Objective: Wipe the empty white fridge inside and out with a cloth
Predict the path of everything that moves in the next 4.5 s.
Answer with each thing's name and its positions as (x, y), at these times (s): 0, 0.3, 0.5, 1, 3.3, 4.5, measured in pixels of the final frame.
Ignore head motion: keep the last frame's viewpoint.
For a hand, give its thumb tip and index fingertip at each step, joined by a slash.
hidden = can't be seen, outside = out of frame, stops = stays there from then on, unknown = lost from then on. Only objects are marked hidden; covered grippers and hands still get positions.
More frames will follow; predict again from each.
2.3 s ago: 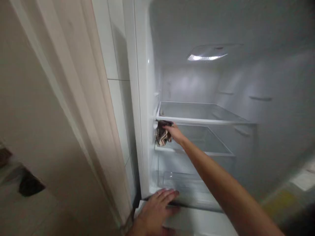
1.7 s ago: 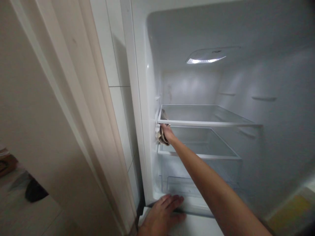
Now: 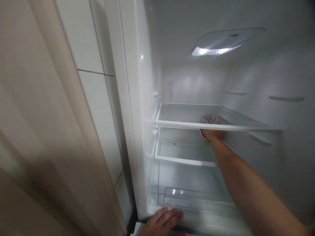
beige and brown patterned cloth: (208, 127) (193, 123) (170, 126) (176, 152) (215, 142) (182, 115)
left hand: outside/(181, 218) outside/(183, 226) outside/(183, 223) outside/(185, 235) (196, 119)/(187, 115) (193, 120)/(189, 116)
right hand: (206, 121)/(209, 121) (190, 120)/(199, 117) (168, 124)/(171, 117) (180, 152)/(174, 144) (215, 130)/(210, 129) (180, 109)/(167, 111)

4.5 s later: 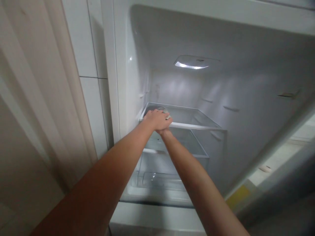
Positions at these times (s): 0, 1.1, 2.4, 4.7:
beige and brown patterned cloth: (164, 114) (206, 120) hidden (130, 97)
left hand: (171, 119)/(170, 115) (170, 118)/(168, 113) (171, 118)/(169, 114) (138, 231)/(156, 210)
right hand: (162, 109)/(152, 110) (194, 116)/(199, 115) unknown

